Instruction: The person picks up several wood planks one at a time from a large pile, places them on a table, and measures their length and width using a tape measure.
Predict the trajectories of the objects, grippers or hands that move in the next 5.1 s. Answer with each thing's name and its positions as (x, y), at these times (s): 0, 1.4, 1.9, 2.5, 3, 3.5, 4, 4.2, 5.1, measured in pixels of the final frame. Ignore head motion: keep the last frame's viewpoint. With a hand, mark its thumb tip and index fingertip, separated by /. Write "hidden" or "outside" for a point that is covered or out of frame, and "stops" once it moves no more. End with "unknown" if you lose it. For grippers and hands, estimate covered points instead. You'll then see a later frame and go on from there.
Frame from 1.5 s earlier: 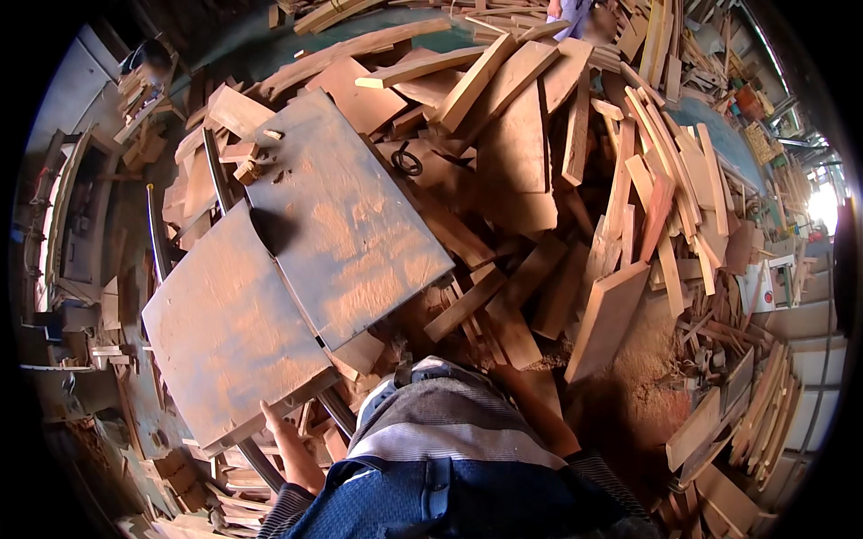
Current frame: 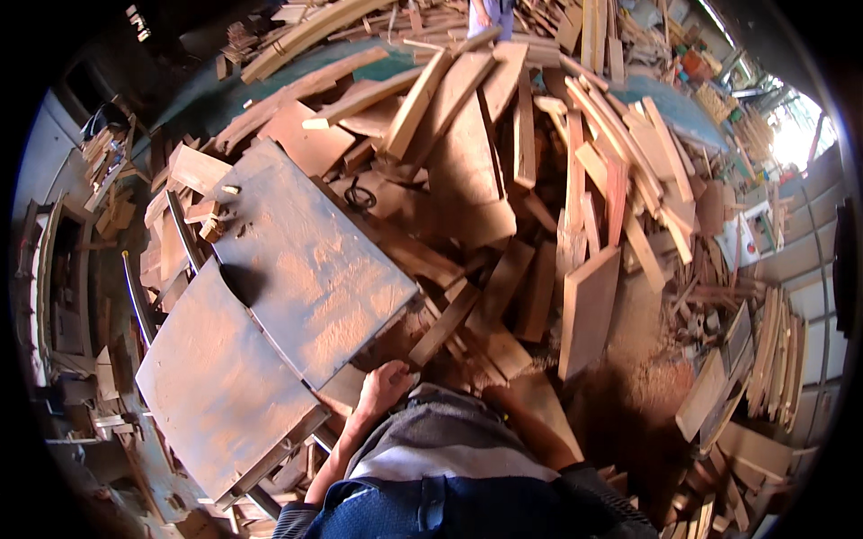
yellow tape measure: hidden (516, 399) (509, 378) (522, 371) (528, 377) (529, 376) (527, 378) (528, 380) (533, 206)
left hand: (410, 379)/(405, 367) (425, 315)/(424, 310) (416, 279)/(414, 278) (416, 280)/(418, 275) (417, 282)/(419, 275) (420, 282)/(421, 277) (410, 262)/(408, 263) (413, 264)/(409, 266) (407, 271)/(404, 270)
right hand: (485, 398)/(486, 398) (523, 368)/(522, 363) (508, 346)/(510, 346) (521, 338)/(522, 338) (527, 347)/(528, 347) (527, 349)/(530, 349) (523, 349)/(527, 349) (524, 351)/(528, 351) (516, 184)/(538, 191)

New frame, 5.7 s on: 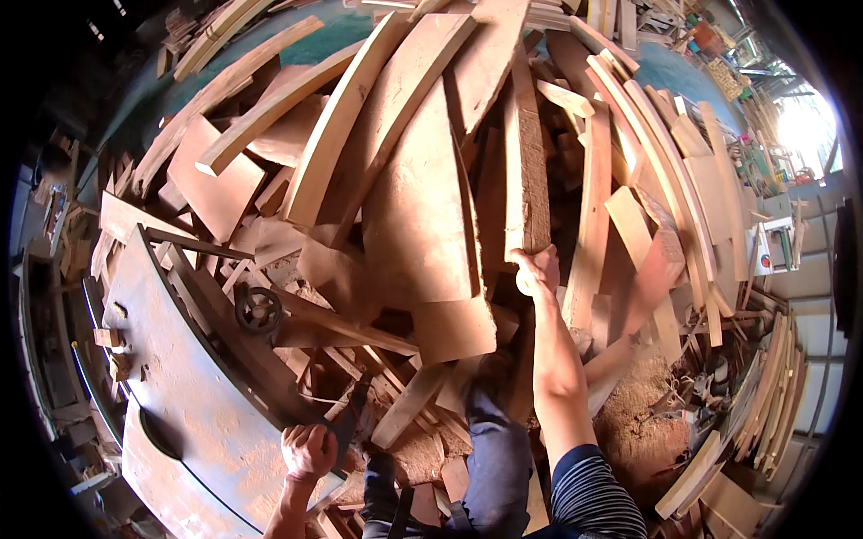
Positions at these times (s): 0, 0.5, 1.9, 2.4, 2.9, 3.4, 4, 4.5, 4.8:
yellow tape measure: (526, 283) (557, 295) (559, 409) outside outside hidden hidden hidden hidden
long thick rough-sawn plank: (526, 155) (535, 160) (532, 237) (545, 352) (522, 362) (520, 342) (283, 404) (280, 427) (279, 433)
left hand: (328, 436)/(324, 435) (331, 429)/(328, 431) (329, 431)/(326, 430) (409, 416)/(408, 405) (537, 315)/(545, 316) (521, 461)/(546, 428) outside/(251, 508) (244, 532)/(255, 509) outside/(265, 529)
right hand: (515, 253)/(549, 251) (548, 256)/(570, 257) (534, 379)/(543, 378) outside/(550, 526) outside outside outside/(492, 527) (345, 507)/(285, 474) (326, 503)/(271, 481)

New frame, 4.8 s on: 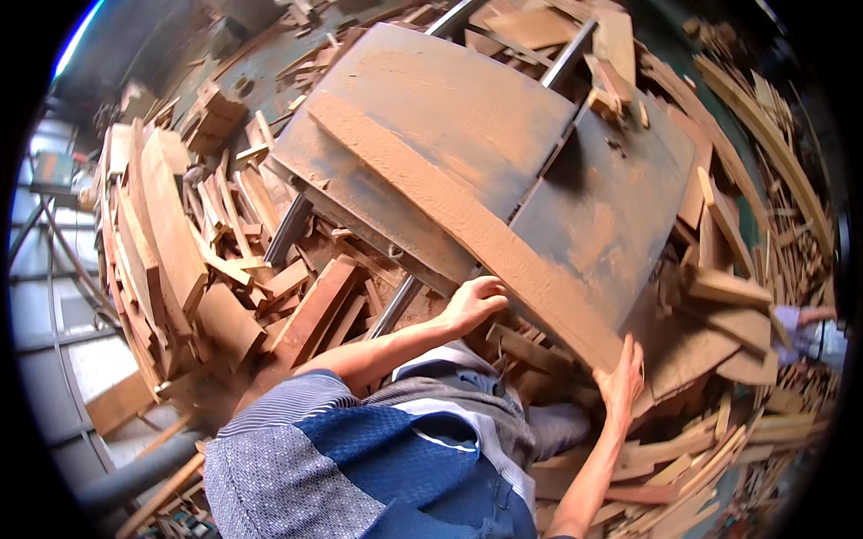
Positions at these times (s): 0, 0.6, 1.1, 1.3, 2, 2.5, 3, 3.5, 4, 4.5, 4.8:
yellow tape measure: hidden (528, 421) (585, 478) (580, 451) (631, 412) (623, 408) (533, 400) (534, 476) (532, 465) (580, 426) (572, 421)
long thick rough-sawn plank: (475, 229) (467, 235) (467, 235) (467, 235) (467, 235) (467, 235) (467, 235) (471, 235) (480, 231) (456, 255) (452, 251)
left hand: (504, 301)/(502, 286) (531, 396)/(539, 390) (343, 142)/(343, 145) (331, 138)/(334, 138) (362, 136)/(361, 137) (358, 133)/(357, 133) (374, 149)/(377, 150) (506, 327)/(522, 305) (515, 302)/(546, 269) (482, 336)/(497, 325) (471, 341)/(483, 328)
right hand: (603, 369)/(632, 334) (538, 382)/(553, 355) (581, 461)/(579, 456) (582, 429)/(580, 429) (641, 388)/(641, 390) (636, 386)/(634, 388) (536, 380)/(537, 375) (559, 455)/(563, 440) (558, 457)/(554, 452) (614, 411)/(600, 403) (603, 399)/(591, 393)

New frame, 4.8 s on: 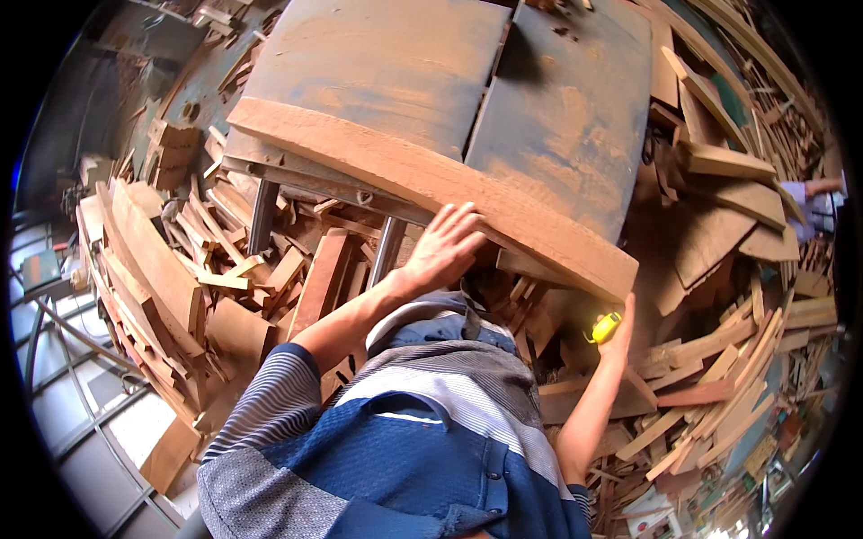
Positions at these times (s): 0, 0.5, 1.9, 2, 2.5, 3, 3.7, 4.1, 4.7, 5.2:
yellow tape measure: (605, 327) (600, 325) (624, 303) (627, 305) (637, 298) (636, 317) (633, 335) (631, 332) (617, 316) (600, 297)
long thick rough-sawn plank: (438, 189) (457, 193) (419, 188) (412, 183) (410, 181) (402, 202) (400, 216) (396, 222) (399, 207) (287, 236)
left hand: (471, 258)/(479, 240) (379, 194)/(378, 145) (386, 231)/(390, 205) (389, 216)/(389, 189) (428, 204)/(441, 160) (420, 214)/(432, 193) (411, 241)/(424, 226) (407, 241)/(417, 225) (364, 210)/(364, 208) (246, 248)/(260, 235)
right hand: (631, 295)/(617, 293) (627, 293)/(609, 288) (645, 265)/(643, 267) (645, 263)/(640, 266) (653, 245)/(643, 256) (641, 262)/(632, 279) (647, 289)/(615, 301) (639, 286)/(611, 300) (627, 280)/(610, 287) (574, 248)/(571, 246)

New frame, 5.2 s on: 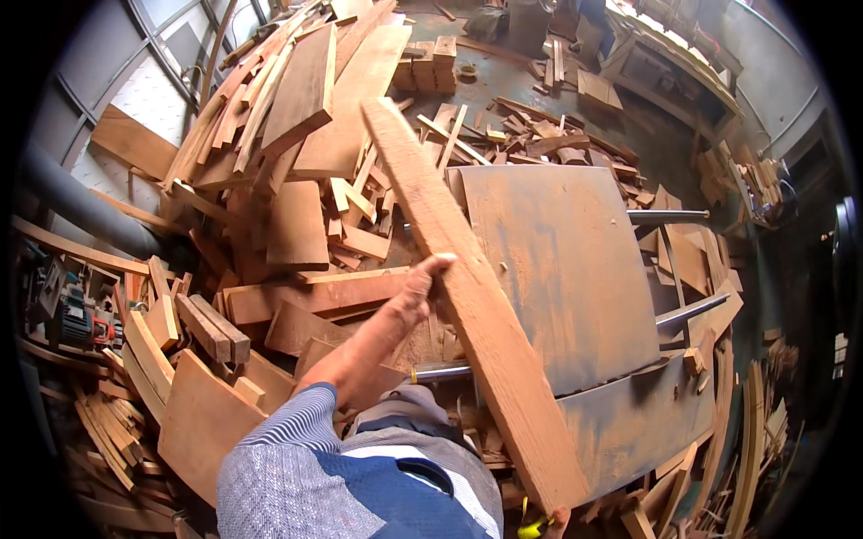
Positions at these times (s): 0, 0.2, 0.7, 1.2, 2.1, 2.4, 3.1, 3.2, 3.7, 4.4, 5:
yellow tape measure: (534, 530) (525, 492) (472, 441) (443, 462) (507, 474) (496, 465) (347, 513) (331, 498) (335, 476) (359, 517) outside
long thick rough-sawn plank: (468, 290) (447, 263) (410, 243) (351, 267) (307, 154) (312, 151) hidden hidden hidden hidden hidden
left hand: (450, 257)/(457, 260) (409, 200)/(420, 210) (451, 390)/(453, 369) (366, 426)/(372, 408) (249, 215)/(273, 205) (260, 212)/(270, 210) (452, 383)/(469, 375) (462, 387)/(479, 380) (493, 528)/(503, 532) (519, 522)/(521, 522) (606, 491)/(606, 489)
right hand: (560, 497)/(549, 491) (545, 463)/(540, 456) (473, 401)/(474, 393) (404, 445)/(399, 440) (498, 441)/(491, 436) (486, 436)/(483, 430) (368, 509)/(359, 511) (350, 493)/(340, 493) (362, 481)/(358, 478) (378, 532)/(377, 524) outside

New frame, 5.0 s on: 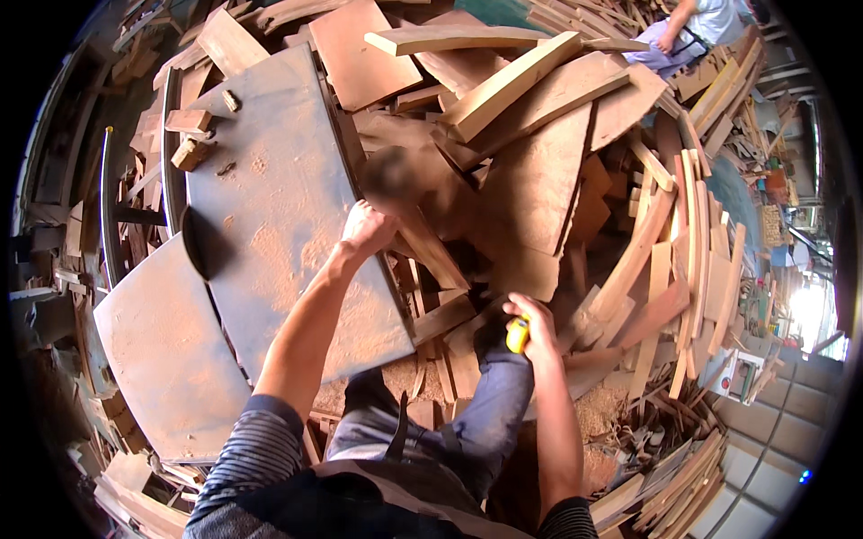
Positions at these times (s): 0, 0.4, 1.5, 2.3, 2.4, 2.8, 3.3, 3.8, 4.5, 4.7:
yellow tape measure: (518, 336) (459, 220) (607, 320) (490, 521) outside (463, 505) (516, 467) (511, 350) (376, 463) (364, 465)
wide weathered plank: (546, 105) (531, 103) (583, 181) (464, 371) (461, 382) (419, 361) (335, 418) (318, 330) (274, 368) (274, 368)
left hand: (394, 218)/(393, 217) (387, 209)/(380, 213) (390, 206)/(384, 202) (470, 346)/(463, 348) (465, 369)/(460, 363) (433, 454)/(428, 427) (323, 434)/(320, 426) (322, 437)/(317, 410) (360, 455)/(366, 441) (348, 459)/(355, 445)
right hand: (518, 298)/(514, 298) (457, 192)/(455, 198) (591, 288)/(591, 292) (485, 502)/(503, 502) (481, 513)/(488, 511) (470, 479)/(461, 486) (510, 445)/(512, 446) (495, 323)/(511, 304) (341, 427)/(352, 398) (320, 436)/(332, 405)

